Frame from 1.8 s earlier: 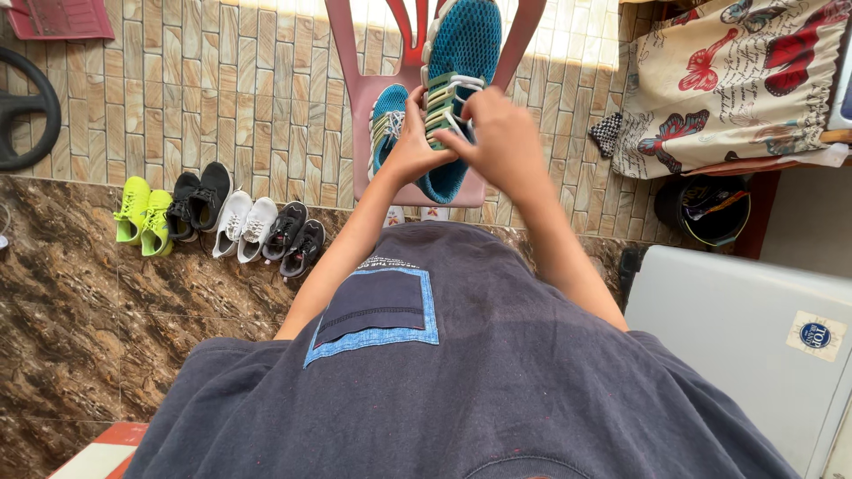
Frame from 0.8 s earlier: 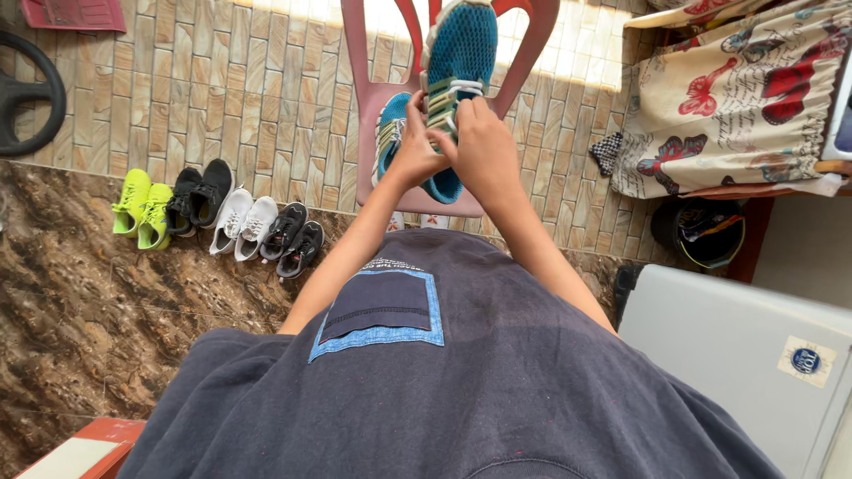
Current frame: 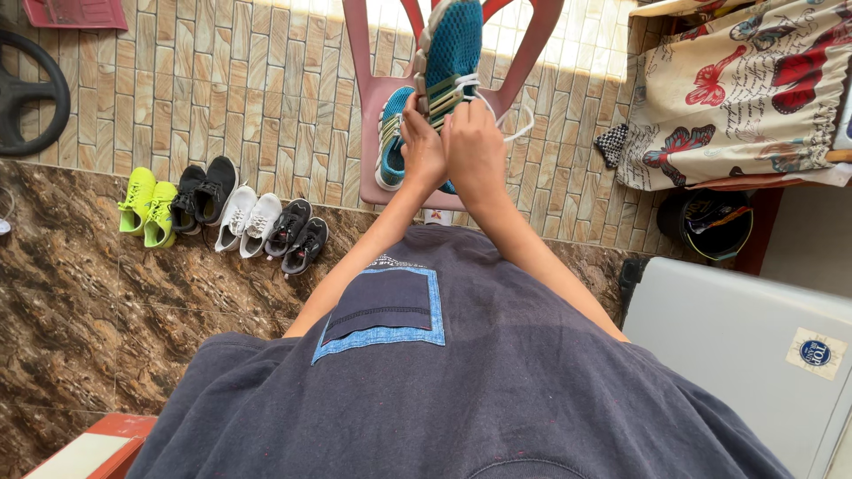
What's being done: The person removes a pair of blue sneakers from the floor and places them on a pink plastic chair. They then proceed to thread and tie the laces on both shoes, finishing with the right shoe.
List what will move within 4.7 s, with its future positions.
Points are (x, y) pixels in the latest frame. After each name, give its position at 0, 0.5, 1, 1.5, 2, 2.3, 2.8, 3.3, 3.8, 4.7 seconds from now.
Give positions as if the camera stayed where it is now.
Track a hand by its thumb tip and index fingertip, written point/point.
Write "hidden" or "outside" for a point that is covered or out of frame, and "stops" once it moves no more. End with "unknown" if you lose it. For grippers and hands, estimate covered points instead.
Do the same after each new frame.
blue mesh sneaker: (449, 82) (440, 88) (452, 88) (456, 92) (467, 97) (466, 98) (452, 114) (454, 105) (459, 102) (458, 98)
white shoelace: (479, 96) (461, 84) (468, 91) (486, 98) (479, 95) (479, 99) (471, 109) (487, 101) (478, 93) (478, 101)
left hand: (458, 119)/(412, 89) (464, 135)/(408, 84) (460, 151)/(421, 76) (454, 152)/(420, 81) (468, 156)/(436, 85) (462, 152)/(436, 84) (444, 149)/(429, 100) (441, 146)/(426, 92) (443, 143)/(430, 86) (450, 147)/(430, 85)
right hand: (445, 117)/(458, 117) (425, 176)/(429, 172) (485, 117)/(471, 110) (535, 77)/(542, 78) (482, 112)/(494, 110) (491, 102)/(492, 110) (494, 110)/(499, 103) (556, 82)/(557, 92) (507, 100)/(504, 109) (508, 129)/(511, 99)

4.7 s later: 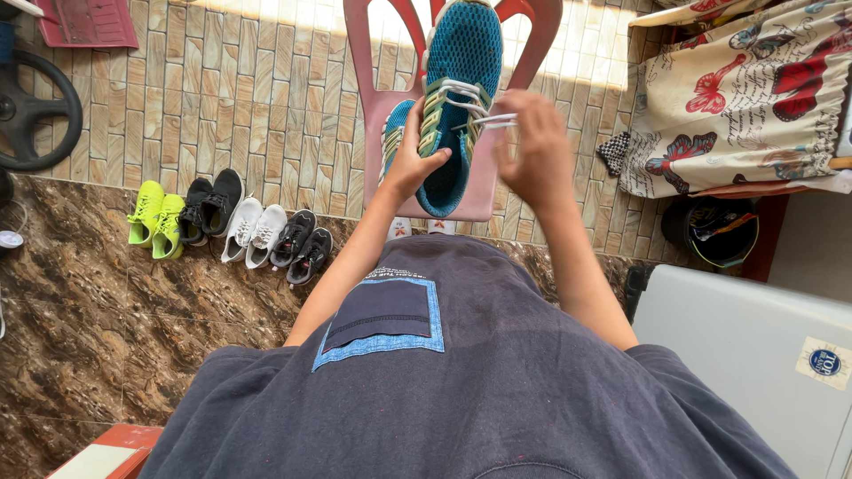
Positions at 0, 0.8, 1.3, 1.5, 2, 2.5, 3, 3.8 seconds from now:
blue mesh sneaker: (455, 106) (456, 98) (457, 101) (465, 102) (480, 111) (480, 110) (476, 121) (479, 130)
white shoelace: (474, 109) (472, 101) (472, 101) (473, 96) (484, 102) (494, 111) (488, 119) (496, 119)
left hand: (448, 154)/(427, 94) (451, 148)/(425, 90) (457, 152)/(427, 90) (463, 157)/(433, 91) (473, 161)/(454, 96) (476, 162)/(448, 92) (474, 167)/(449, 100) (475, 171)/(453, 111)
right hand: (504, 136)/(506, 107) (476, 124)/(482, 115) (482, 146)/(481, 138) (481, 116)/(474, 99) (497, 88)/(492, 89) (493, 80)/(507, 82) (469, 112)/(487, 109) (489, 117)/(497, 106)

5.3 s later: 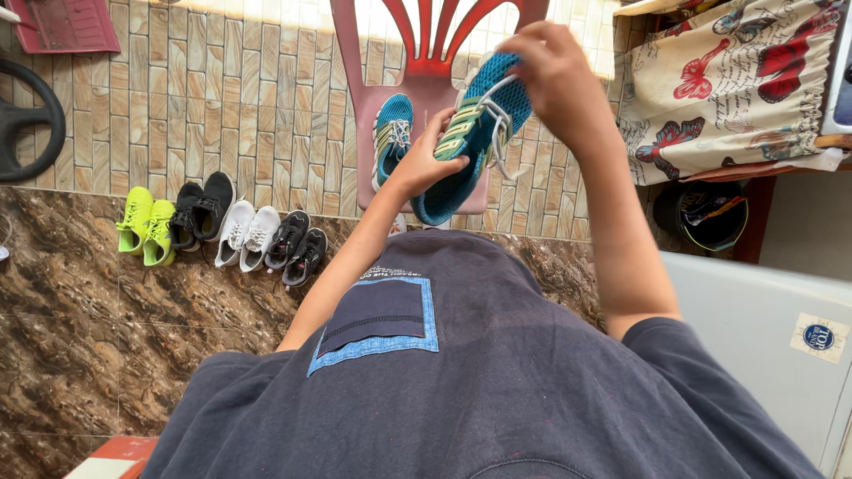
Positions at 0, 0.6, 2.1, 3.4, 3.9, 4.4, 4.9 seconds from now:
blue mesh sneaker: (473, 138) (472, 137) (463, 108) (461, 112) stops
white shoelace: (497, 113) (488, 132) (482, 92) (478, 103) (488, 104) (487, 92) (483, 104)
left hand: (468, 162)/(456, 105) (468, 161)/(459, 110) (463, 153)/(427, 95) (468, 153)/(430, 102) (468, 158)/(437, 108) (464, 152)/(441, 107) (457, 152)/(438, 114)
right hand: (519, 71)/(514, 54) (459, 83)/(469, 82) (492, 100)/(498, 102) (487, 97)/(491, 93) (487, 94)/(495, 96) (475, 111)/(491, 115) (499, 97)/(498, 96)

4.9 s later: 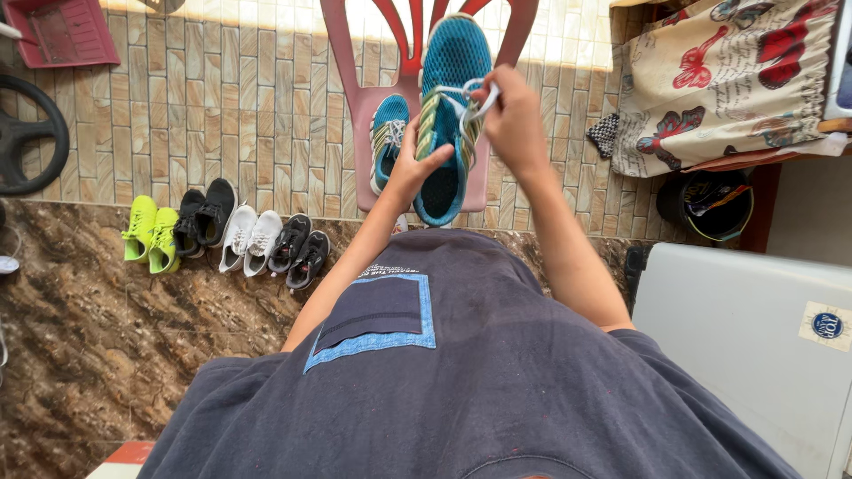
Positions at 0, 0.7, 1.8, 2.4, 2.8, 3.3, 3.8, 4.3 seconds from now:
blue mesh sneaker: (449, 117) (445, 128) (454, 124) (451, 115) (451, 114) (438, 103) (442, 116) (449, 120)
white shoelace: (471, 102) (456, 113) (475, 102) (471, 98) (474, 103) (471, 92) (469, 100) (462, 107)
left hand: (448, 151)/(429, 114) (441, 151)/(426, 122) (452, 149)/(432, 115) (450, 148)/(422, 107) (448, 150)/(422, 105) (437, 135)/(411, 95) (449, 148)/(416, 112) (456, 154)/(420, 114)
right hand: (487, 95)/(485, 93) (471, 109)/(471, 106) (489, 127)/(493, 118) (478, 115)/(482, 110) (471, 117)/(477, 108) (479, 133)/(494, 116) (499, 50)/(493, 61) (464, 67)/(473, 88)

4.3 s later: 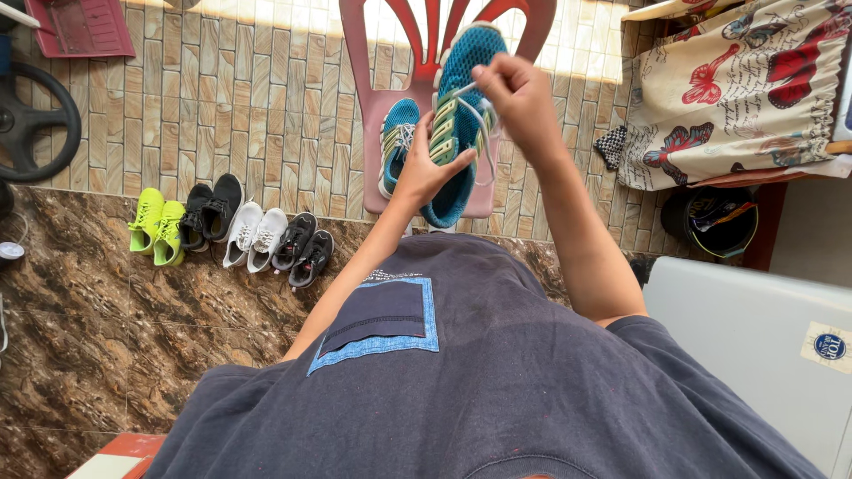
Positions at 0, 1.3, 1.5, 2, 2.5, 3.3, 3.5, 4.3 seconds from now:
blue mesh sneaker: (461, 122) (452, 113) (462, 114) (472, 114) (454, 107) (426, 115) (429, 114) (442, 135)
white shoelace: (475, 110) (495, 103) (497, 119) (438, 132) (479, 98) (508, 112) (526, 101) (479, 40)
left hand: (466, 156)/(431, 115) (461, 157)/(417, 104) (468, 159)/(429, 100) (484, 170)/(430, 98) (465, 150)/(427, 98) (436, 135)/(406, 108) (435, 131)/(416, 113) (443, 146)/(436, 131)
right hand: (479, 70)/(487, 92) (593, 97)/(569, 127) (559, 107)/(558, 132) (461, 100)/(478, 109) (488, 131)/(495, 135) (548, 106)/(547, 119) (572, 62)/(554, 88) (499, 50)/(493, 60)

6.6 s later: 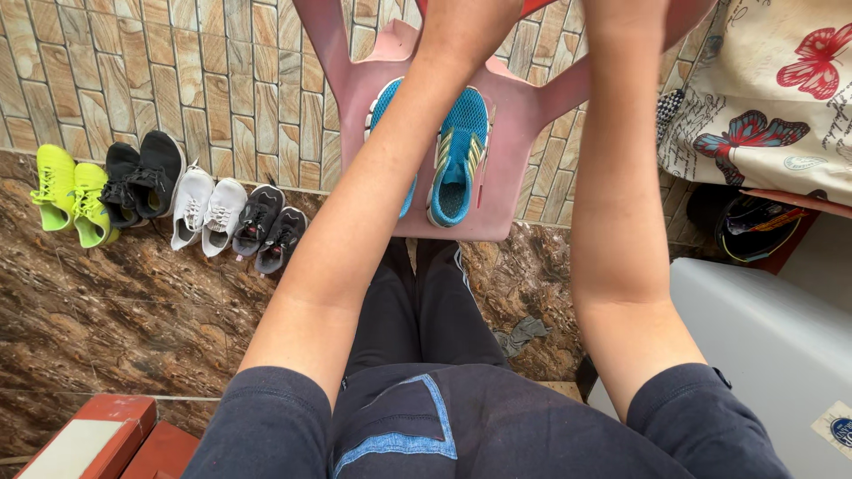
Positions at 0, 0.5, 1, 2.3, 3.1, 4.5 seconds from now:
blue mesh sneaker: (383, 130) (395, 148) (402, 140) (459, 139) (498, 167) (501, 172)
white shoelace: (400, 141) (400, 141) (405, 150) (481, 214) (540, 430) (555, 431)

